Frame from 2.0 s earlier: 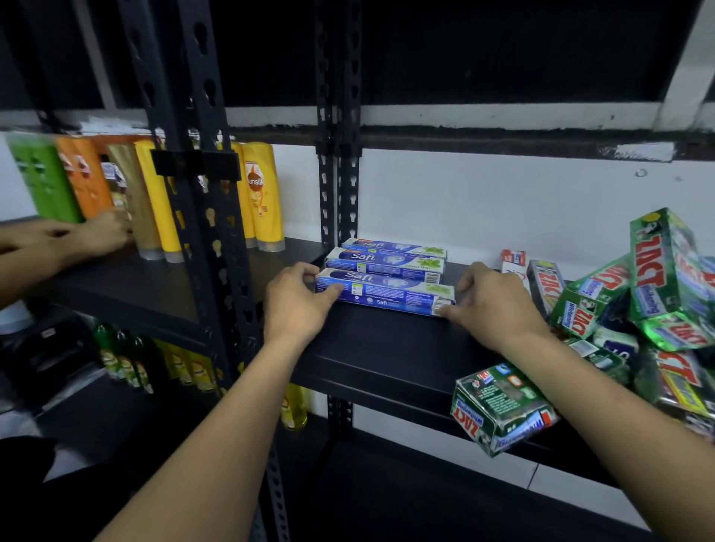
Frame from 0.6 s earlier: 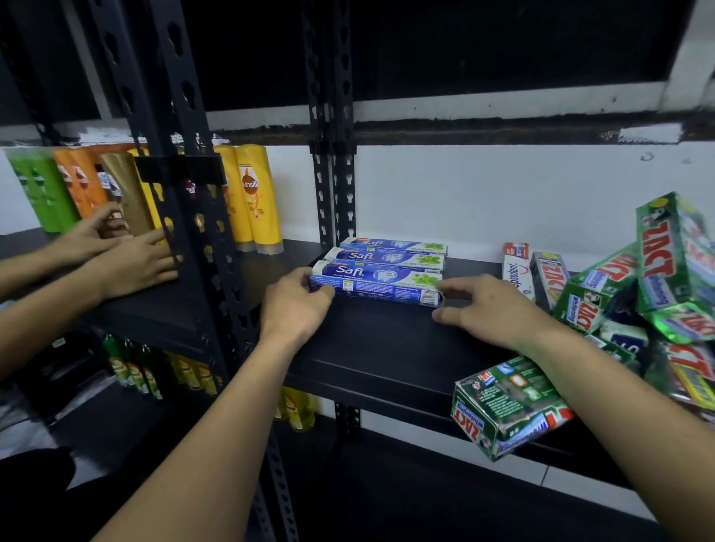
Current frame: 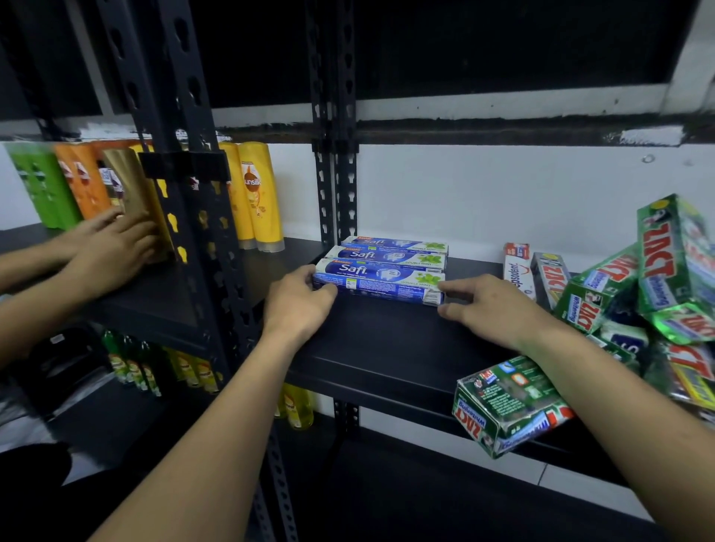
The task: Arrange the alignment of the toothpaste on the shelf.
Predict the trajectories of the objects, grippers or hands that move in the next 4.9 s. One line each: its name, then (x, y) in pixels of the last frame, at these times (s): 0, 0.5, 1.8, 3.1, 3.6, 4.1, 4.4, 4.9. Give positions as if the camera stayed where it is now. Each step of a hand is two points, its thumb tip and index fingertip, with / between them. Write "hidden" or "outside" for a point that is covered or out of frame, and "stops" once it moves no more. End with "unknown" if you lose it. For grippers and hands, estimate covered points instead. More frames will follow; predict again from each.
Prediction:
blue Safi toothpaste box: (624, 338) (624, 338) (624, 338) (624, 338) (648, 308) (688, 273) (610, 248) (394, 284)
green Zact toothpaste box: (675, 269) (675, 269) (675, 269) (701, 307) (691, 305) (674, 296) (693, 298) (693, 298)
green Zact toothpaste box: (597, 291) (597, 291) (578, 273) (561, 262) stops
left hand: (329, 282)/(325, 270) (343, 283)/(340, 264) (618, 286)/(595, 245) (662, 335)/(589, 327) (651, 333)/(596, 324) (709, 207)/(670, 182) (553, 153)/(537, 160) (341, 275)/(319, 259)
right hand: (439, 305)/(436, 280) (471, 284)/(458, 266) outside outside outside outside (665, 339)/(695, 270) (460, 316)/(472, 269)

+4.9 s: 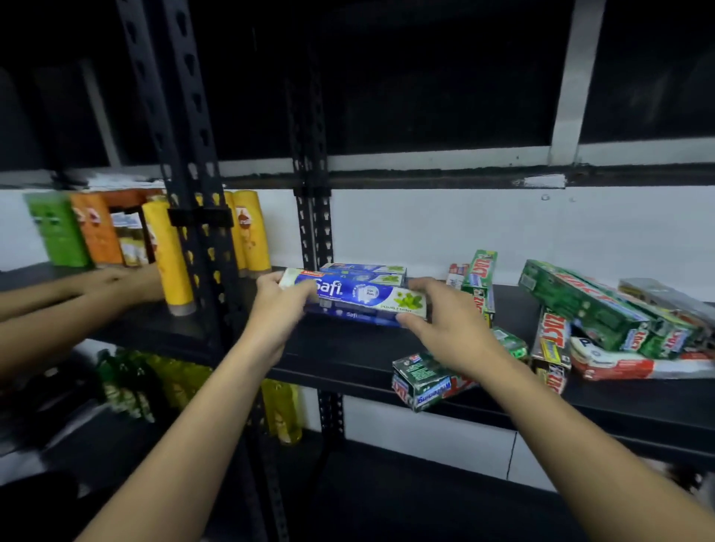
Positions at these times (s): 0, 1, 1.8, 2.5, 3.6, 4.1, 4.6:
blue Safi toothpaste box: (353, 295) (338, 311) (338, 310) (343, 310) (346, 312) (346, 313) (339, 312)
green Zact toothpaste box: (452, 372) (452, 372) (452, 372) (452, 372) (452, 372) (452, 372) (459, 351)
green Zact toothpaste box: (479, 275) (479, 275) (479, 275) (479, 275) (479, 275) (480, 278) (514, 283)
left hand: (314, 290)/(299, 280) (307, 308)/(301, 285) (293, 297)/(292, 287) (286, 292)/(289, 289) (286, 293)/(286, 287) (305, 300)/(307, 287) (454, 372)/(450, 335)
right hand: (398, 314)/(408, 282) (380, 317)/(399, 310) (379, 320)/(397, 309) (380, 319)/(396, 312) (383, 320)/(396, 311) (458, 311)/(461, 275) (515, 299)/(517, 279)

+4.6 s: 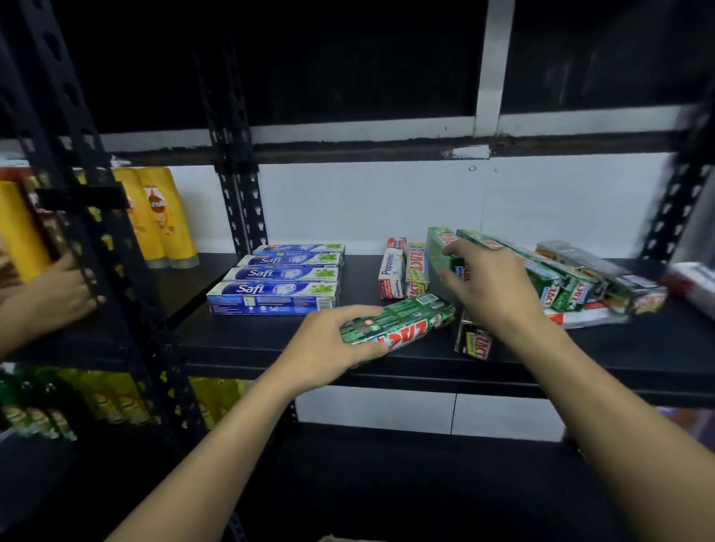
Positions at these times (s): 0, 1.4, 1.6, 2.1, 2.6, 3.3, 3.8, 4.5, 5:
green Zact toothpaste box: (397, 324) (388, 287) (383, 290) (377, 287) (375, 284) (366, 287) (366, 288) (361, 294) (370, 292)
green Zact toothpaste box: (445, 253) (452, 280) stops
red and white Pepsodent box: (392, 267) (392, 267) (392, 267) (392, 267) (392, 267) (395, 262) (392, 265) (400, 308) (423, 290)
left hand: (389, 346)/(385, 310) (433, 292)/(400, 283) (416, 297)/(398, 276) (403, 318)/(396, 286) (392, 317)/(383, 276) (379, 315)/(364, 274) (375, 308)/(367, 279) (370, 307)/(366, 281) (385, 312)/(378, 287)
right hand: (444, 268)/(445, 248) (443, 313)/(446, 300) (451, 311)/(453, 303) (451, 333)/(464, 291) (448, 320)/(467, 304) (394, 289)/(389, 271) (395, 291)/(387, 257) (381, 343)/(400, 307) (433, 299)/(439, 274)

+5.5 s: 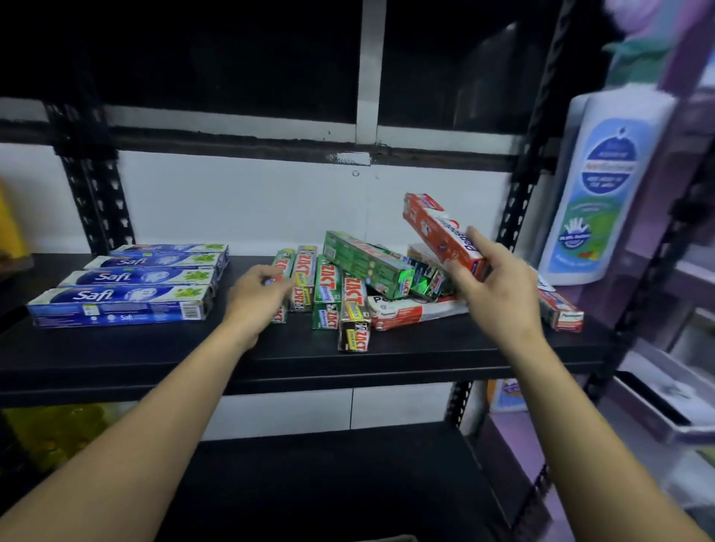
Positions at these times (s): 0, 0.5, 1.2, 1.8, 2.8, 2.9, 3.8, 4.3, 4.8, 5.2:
green Zact toothpaste box: (279, 279) (280, 276) (276, 275) (275, 273) (272, 280) (272, 280) (279, 280) (280, 283) (279, 300) (259, 306)
red and white Pepsodent box: (445, 235) (486, 280) (499, 295) stops
silver Zact toothpaste box: (303, 277) (303, 277) (303, 277) (299, 280) (301, 312) (306, 308) (516, 258) (522, 286) stops
left hand: (289, 282)/(286, 271) (289, 285)/(283, 268) (287, 289)/(280, 272) (274, 286)/(285, 261) (265, 291)/(273, 277) (265, 290)/(273, 276) (287, 296)/(276, 273) (286, 299)/(275, 277) (293, 326)/(260, 298) (217, 293)/(189, 261)
right hand: (451, 257)/(470, 225) (493, 284)/(494, 285) (326, 340)/(341, 295) (305, 303)/(308, 275) (278, 345)/(303, 310) (283, 331)/(306, 298) (520, 279)/(525, 258) (455, 293)/(455, 268) (315, 325)/(316, 308) (263, 311)/(246, 282)

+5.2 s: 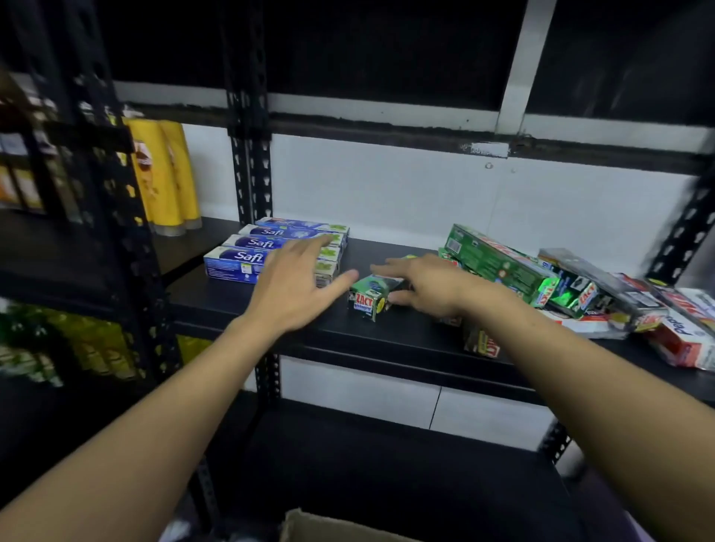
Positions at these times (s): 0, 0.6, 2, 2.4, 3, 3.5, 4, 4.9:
green Zact toothpaste box: (383, 289) (394, 258) (393, 243) stops
green Zact toothpaste box: (500, 266) (500, 266) (500, 266) (500, 266) (500, 266) (497, 265) (464, 256) (392, 296)
left hand: (356, 270)/(330, 237) (306, 256)/(300, 244) (308, 252)/(302, 248) (308, 251)/(302, 248) (307, 252)/(302, 245) (307, 256)/(300, 249) (318, 267)/(319, 253) (425, 329)/(414, 287)
right hand: (388, 295)/(373, 264) (379, 264)/(380, 259) (380, 248)/(371, 233) (376, 248)/(370, 239) (370, 227)/(374, 211) (481, 253)/(498, 236) (465, 255)/(475, 236) (437, 291)/(433, 278)

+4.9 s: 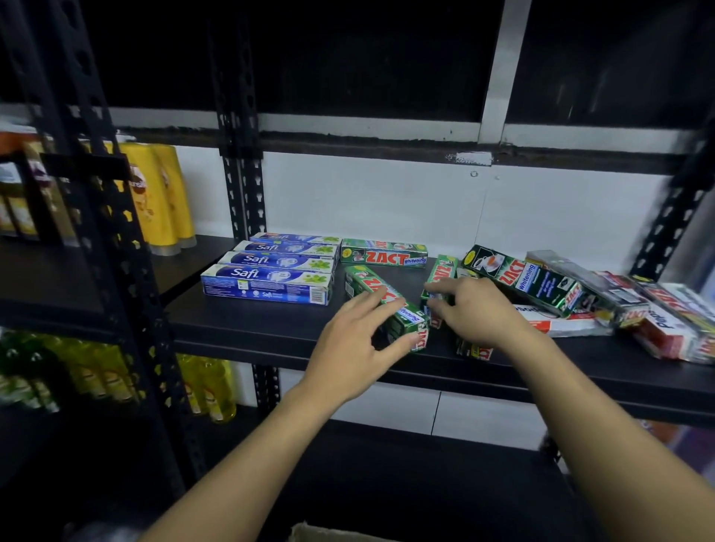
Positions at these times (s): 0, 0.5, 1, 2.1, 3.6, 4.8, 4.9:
green Zact toothpaste box: (385, 305) (361, 315) (370, 313) (403, 299) (382, 298) (382, 266) (381, 265)
green Zact toothpaste box: (439, 282) (441, 302) (442, 299) (546, 265) (563, 264) stops
left hand: (419, 336)/(406, 295) (368, 352)/(351, 290) (392, 345)/(370, 312) (412, 336)/(404, 305) (372, 304)/(358, 268) (314, 275)/(312, 264) (315, 276)/(312, 265)
right hand: (428, 298)/(424, 285) (415, 330)/(429, 291) (437, 330)/(442, 292) (572, 264)/(571, 247) (396, 314)/(393, 279) (387, 272)/(418, 257) (385, 271)/(419, 253)

